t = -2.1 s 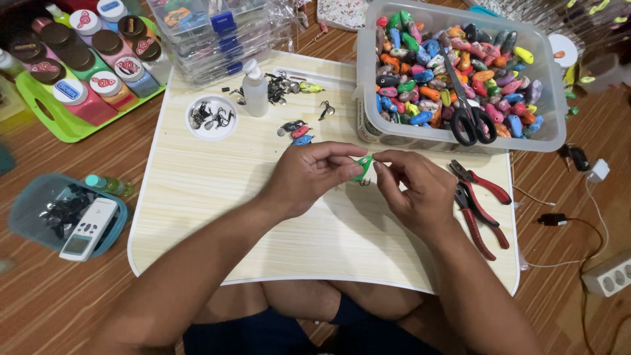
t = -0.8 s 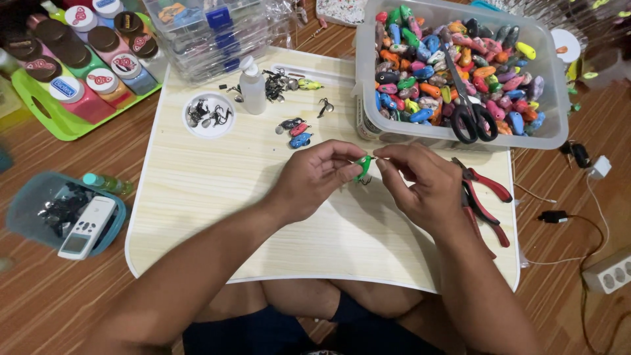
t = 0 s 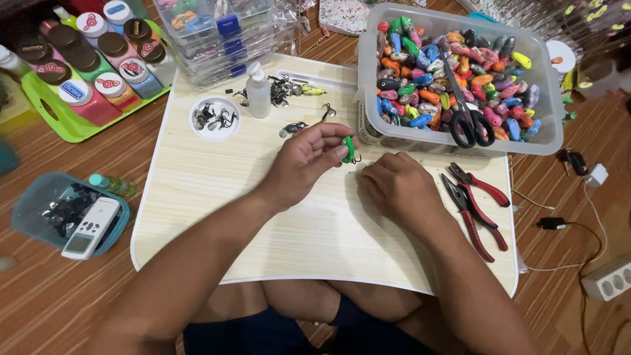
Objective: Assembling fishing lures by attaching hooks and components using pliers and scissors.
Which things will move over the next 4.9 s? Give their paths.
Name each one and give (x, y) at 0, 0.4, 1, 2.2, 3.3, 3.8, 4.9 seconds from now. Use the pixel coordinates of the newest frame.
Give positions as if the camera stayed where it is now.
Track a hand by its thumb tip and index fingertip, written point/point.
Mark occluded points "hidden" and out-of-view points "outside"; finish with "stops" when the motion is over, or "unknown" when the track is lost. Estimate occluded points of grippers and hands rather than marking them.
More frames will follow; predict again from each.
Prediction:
green frog fishing lure: (348, 150) (347, 148) (352, 151) (354, 161) (352, 170) (351, 175) (358, 167)
left hand: (346, 150)/(352, 130) (345, 147)/(349, 128) (349, 152)/(354, 133) (356, 162)/(356, 143) (354, 174)/(363, 160) (349, 166)/(348, 165) (353, 175)/(362, 159)
right hand: (366, 179)/(365, 175) (373, 168)/(366, 158) (386, 164)/(379, 154) (367, 169)/(369, 171) (371, 182)/(369, 169) (361, 185)/(362, 169) (369, 180)/(376, 160)

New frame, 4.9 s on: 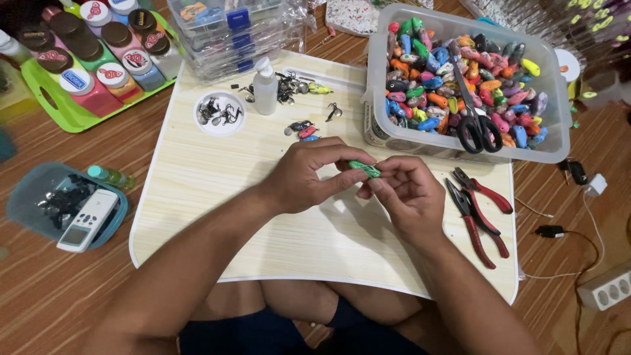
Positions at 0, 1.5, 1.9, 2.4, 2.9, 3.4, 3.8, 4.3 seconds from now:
green frog fishing lure: (365, 169) (358, 168) (355, 169) (359, 176) (356, 174) (356, 171) (352, 170) (352, 166)
red-handled needle-nose pliers: (473, 218) hidden (464, 218) (428, 196) (416, 195) (421, 188) (405, 183) (420, 185)
red-handled short-jaw pliers: (479, 195) (479, 195) (479, 195) (479, 195) (462, 172) (459, 173) stops
thin metal wire: hidden (393, 190) (392, 191) (382, 184) (379, 184) (378, 188) hidden hidden
left hand: (361, 177)/(370, 161) (362, 187)/(367, 153) (359, 185)/(367, 157) (360, 190)/(370, 165) (359, 189)/(368, 165) (357, 188)/(367, 164) (357, 186)/(365, 162) (358, 181)/(365, 159)
right hand: (375, 183)/(383, 162) (440, 199)/(447, 191) (452, 191)/(453, 187) (392, 183)/(400, 177) (412, 206)/(414, 184) (413, 186)/(411, 177) (410, 186)/(397, 188) (417, 190)/(416, 179)

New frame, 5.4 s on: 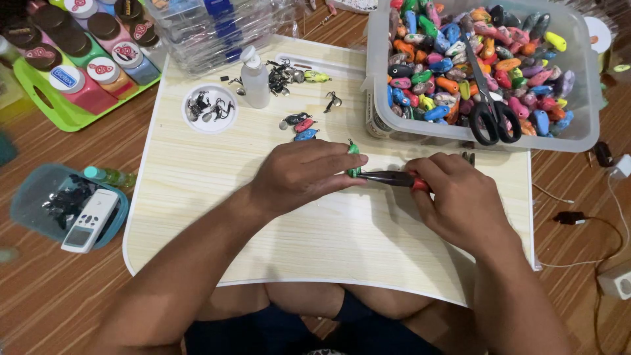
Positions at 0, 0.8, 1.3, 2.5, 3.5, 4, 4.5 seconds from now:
green frog fishing lure: (353, 163) (356, 166) (352, 164) (357, 159) (357, 165) (353, 156) (332, 123)
red-handled needle-nose pliers: (412, 181) (414, 182) (409, 175) (413, 180) (410, 186) (402, 174) (404, 165)
left hand: (358, 179)/(361, 160) (359, 183)/(363, 166) (355, 177)/(356, 164) (357, 173)/(364, 156) (359, 182)/(364, 166) (354, 173)/(357, 157) (339, 142)/(341, 120)
right hand: (422, 185)/(412, 173) (418, 186)/(425, 177) (415, 163)/(421, 164) (416, 189)/(409, 174) (412, 191)/(410, 186) (401, 160)/(409, 170) (406, 172)/(410, 157)

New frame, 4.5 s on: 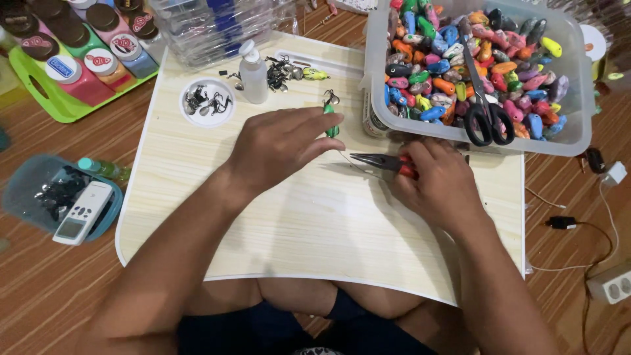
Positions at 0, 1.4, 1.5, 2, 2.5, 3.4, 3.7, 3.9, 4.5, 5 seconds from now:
green frog fishing lure: (330, 120) (360, 155) (359, 156) (359, 163) (361, 167) (359, 164) (359, 162) (361, 160) (362, 166) (364, 165)
thin metal wire: (356, 166) hidden hidden (353, 133) stops
left hand: (337, 139)/(339, 117) (356, 165)/(358, 146) (355, 167)/(362, 146) (352, 169)/(363, 154) (351, 172)/(366, 157) (349, 161)/(368, 144) (347, 157)/(363, 144) (352, 166)/(361, 142) (353, 174)/(357, 156) (353, 173)/(358, 155)
right hand: (402, 171)/(407, 157) (372, 167)/(372, 145) (371, 172)/(373, 152) (370, 176)/(377, 160) (366, 181)/(379, 166) (355, 186)/(376, 163) (355, 184)/(374, 156) (360, 180)/(370, 154) (366, 177)/(374, 157) (369, 176)/(385, 155)

